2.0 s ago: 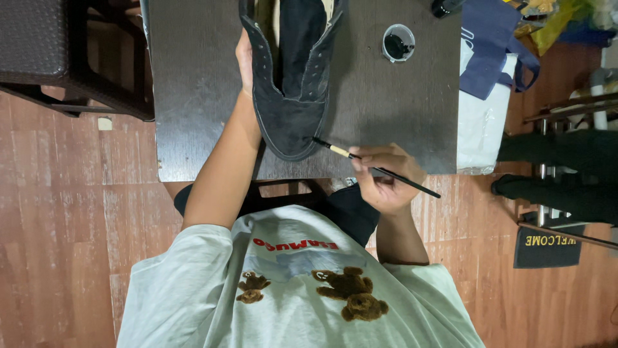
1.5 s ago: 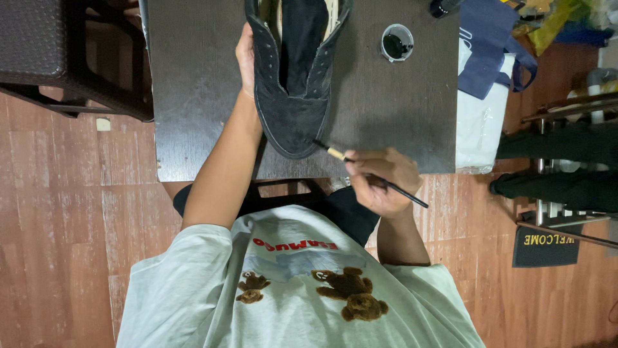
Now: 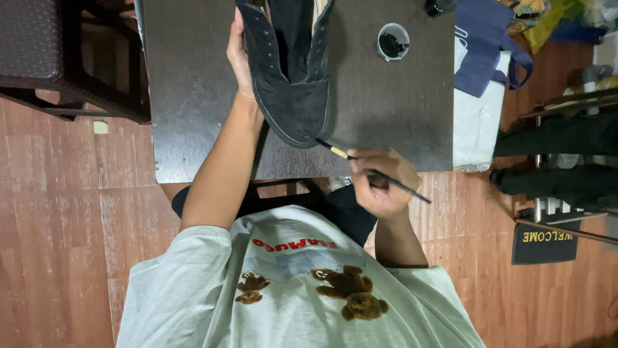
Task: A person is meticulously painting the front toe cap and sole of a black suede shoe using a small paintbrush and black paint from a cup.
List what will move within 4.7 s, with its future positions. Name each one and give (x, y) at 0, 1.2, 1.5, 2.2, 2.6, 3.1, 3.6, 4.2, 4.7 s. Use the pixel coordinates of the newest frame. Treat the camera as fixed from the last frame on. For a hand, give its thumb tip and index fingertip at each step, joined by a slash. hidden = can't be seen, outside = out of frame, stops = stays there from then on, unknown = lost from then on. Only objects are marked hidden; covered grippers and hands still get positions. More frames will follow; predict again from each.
small black paintbrush: (372, 170) (388, 155) (385, 156) (375, 155) (373, 161) (442, 65) (413, 72) (404, 61) (402, 61)
left hand: (240, 12)/outside (250, 16)/(265, 16) (255, 14)/(272, 14) (249, 23)/(276, 5) (251, 23)/(275, 16) (250, 18)/(274, 5) (250, 16)/(272, 8) (248, 18)/(270, 7) (251, 19)/(282, 6)
right hand: (352, 160)/(359, 165) (368, 151)/(376, 150) (365, 147)/(372, 150) (352, 149)/(360, 150) (350, 157)/(354, 155) (432, 64)/(434, 56) (407, 83)/(406, 69) (390, 80)/(394, 70) (394, 80)/(388, 69)

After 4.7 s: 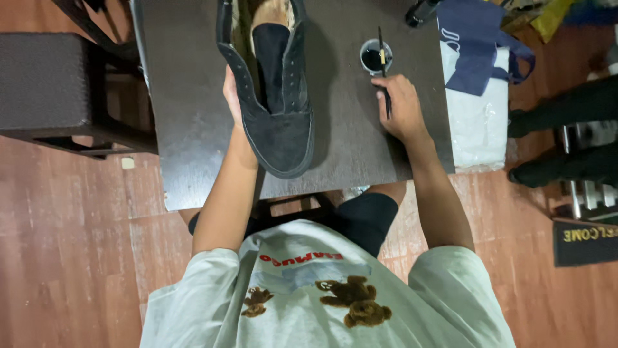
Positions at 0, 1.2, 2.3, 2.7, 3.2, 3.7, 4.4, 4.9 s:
black suede shoe: (268, 79) (248, 95) (246, 96) (248, 97) stops
small black paintbrush: (384, 73) (383, 81) (420, 77) (415, 78) (409, 79) (405, 78) (393, 85) (391, 66)
left hand: (234, 57)/(260, 42) (181, 134)/(208, 112) (217, 93)/(253, 69) (215, 90)/(256, 68) (222, 84)/(261, 74) (221, 85)/(261, 72) (220, 91)/(263, 71) (217, 90)/(262, 70)
right hand: (379, 93)/(372, 83) (394, 96)/(371, 82) (410, 73)/(409, 66) (404, 74)/(403, 68) (416, 81)/(426, 66) (417, 85)/(427, 69) (402, 95)/(407, 81) (402, 81)/(403, 74)

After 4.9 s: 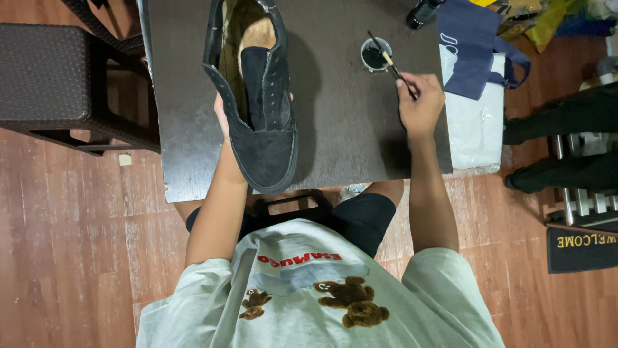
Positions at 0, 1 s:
small black paintbrush: (392, 66) (382, 58)
right hand: (402, 81)/(403, 74) (387, 72)/(393, 63)

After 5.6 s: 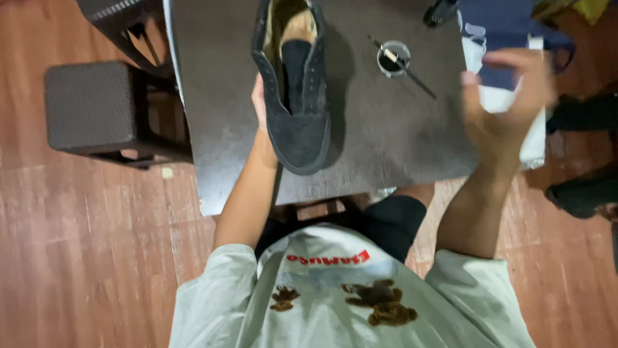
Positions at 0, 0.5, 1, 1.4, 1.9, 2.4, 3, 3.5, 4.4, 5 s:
black suede shoe: (293, 84) (286, 85) (285, 83) (291, 87) (301, 95) (299, 97) (301, 101) (302, 101) (302, 99) (300, 95)
small black paintbrush: (402, 67) (400, 60) (438, 43) (453, 69) (443, 72) (399, 149) (388, 145) (389, 140) (383, 144) (449, 80)
left hand: (261, 69)/(291, 56) (256, 69)/(282, 59) (264, 65)/(285, 63) (270, 67)/(285, 68) (273, 77)/(289, 70) (270, 75)/(287, 72) (266, 79)/(282, 73) (265, 78)/(279, 77) (262, 80)/(275, 88) (263, 76)/(277, 76)
right hand: (475, 75)/(489, 64) (410, 82)/(403, 76) (435, 74)/(433, 57) (447, 93)/(447, 85) (447, 71)/(447, 70) (394, 149)/(409, 149) (377, 145)/(390, 147) (374, 142)/(386, 143) (362, 139)/(370, 143) (440, 78)/(454, 80)

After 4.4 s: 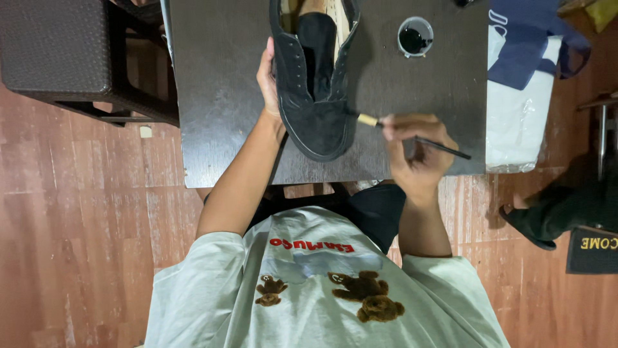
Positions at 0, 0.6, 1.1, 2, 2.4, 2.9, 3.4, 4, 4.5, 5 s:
black suede shoe: (315, 70) (312, 64) (310, 61) (308, 63) (308, 64) (309, 64) (307, 65) (307, 63) stops
small black paintbrush: (408, 134) (486, 72) (467, 44) (426, 111) (405, 115) (411, 114) (403, 113) stops
left hand: (272, 40)/(286, 52) (274, 35)/(290, 38) (275, 31)/(292, 24) (274, 31)/(284, 33) (273, 34)/(283, 35) (274, 33)/(283, 39) (274, 33)/(287, 33) stops
right hand: (383, 126)/(391, 131) (473, 68)/(488, 73) (459, 38)/(464, 40) (420, 107)/(433, 109) (396, 113)/(407, 115) (399, 112)/(410, 114) (394, 111)/(403, 113) (399, 111)/(409, 112) stops

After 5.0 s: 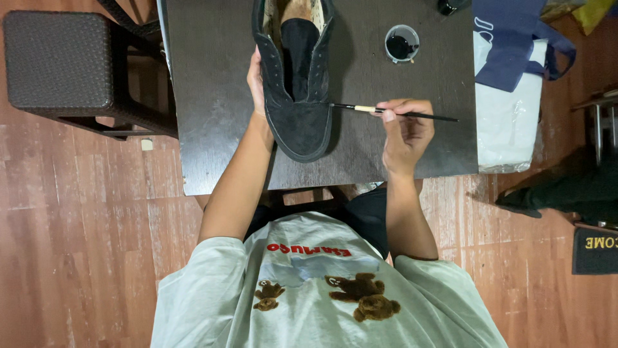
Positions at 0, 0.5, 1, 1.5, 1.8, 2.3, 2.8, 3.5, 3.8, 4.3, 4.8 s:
small black paintbrush: (392, 112) (389, 119) (383, 125) (389, 122) (385, 125) (385, 126) (393, 123) (379, 135) (378, 134) (397, 133) (446, 64)
left hand: (263, 47)/(277, 45) (263, 46)/(276, 47) (264, 46)/(283, 42) (265, 46)/(286, 43) (264, 47)/(280, 45) (265, 45)/(279, 44) (265, 45)/(281, 44) (262, 45)/(280, 45) (261, 47)/(274, 51) (261, 48)/(276, 49) (262, 46)/(289, 38)
right hand: (388, 110)/(395, 111) (379, 117)/(388, 119) (372, 122)/(381, 123) (377, 122)/(387, 123) (374, 123)/(382, 125) (375, 124)/(384, 126) (382, 122)/(389, 125) (366, 130)/(374, 133) (368, 131)/(376, 131) (376, 129)/(384, 131) (442, 55)/(444, 57)

